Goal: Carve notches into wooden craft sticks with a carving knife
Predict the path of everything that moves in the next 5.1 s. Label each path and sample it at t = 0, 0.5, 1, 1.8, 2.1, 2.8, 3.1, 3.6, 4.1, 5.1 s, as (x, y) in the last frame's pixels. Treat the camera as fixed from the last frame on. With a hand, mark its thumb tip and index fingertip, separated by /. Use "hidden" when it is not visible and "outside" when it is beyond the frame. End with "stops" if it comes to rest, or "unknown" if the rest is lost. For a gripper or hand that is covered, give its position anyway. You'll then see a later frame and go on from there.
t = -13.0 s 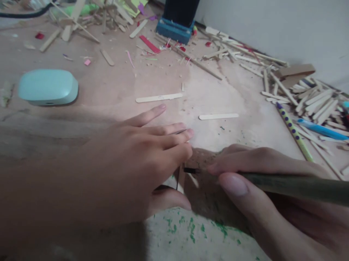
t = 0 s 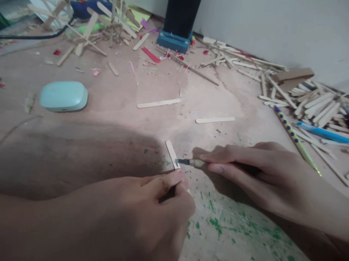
carving knife with olive-green handle: (210, 165) (211, 167) (212, 166) (207, 170) (210, 169) (216, 167) (215, 168) (217, 164) (214, 166) (214, 168)
left hand: (180, 227)/(191, 207) (178, 213)/(175, 209) (175, 220)/(176, 212) (186, 230)/(185, 203) (194, 233)/(188, 198) (173, 215)/(189, 203) (173, 218)/(190, 204) (177, 213)/(191, 204) (180, 216)/(199, 200) (174, 213)/(193, 200)
right hand: (207, 170)/(207, 175) (208, 172)/(200, 178) (212, 172)/(198, 175) (223, 195)/(198, 179) unknown

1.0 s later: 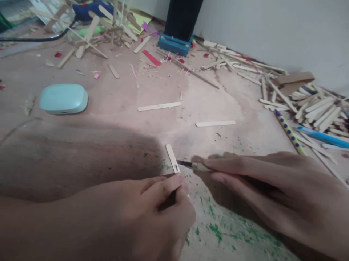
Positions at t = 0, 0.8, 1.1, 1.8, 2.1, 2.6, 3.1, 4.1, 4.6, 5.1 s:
left hand: (174, 225)/(176, 216) (186, 235)/(185, 207) (193, 239)/(188, 202) (172, 219)/(189, 207) (172, 223)/(190, 208) (176, 218)/(190, 208) (179, 220)/(199, 203) (174, 217)/(193, 204) (182, 199)/(194, 182) (169, 138)/(166, 159)
right hand: (212, 176)/(198, 179) (224, 201)/(198, 183) unknown

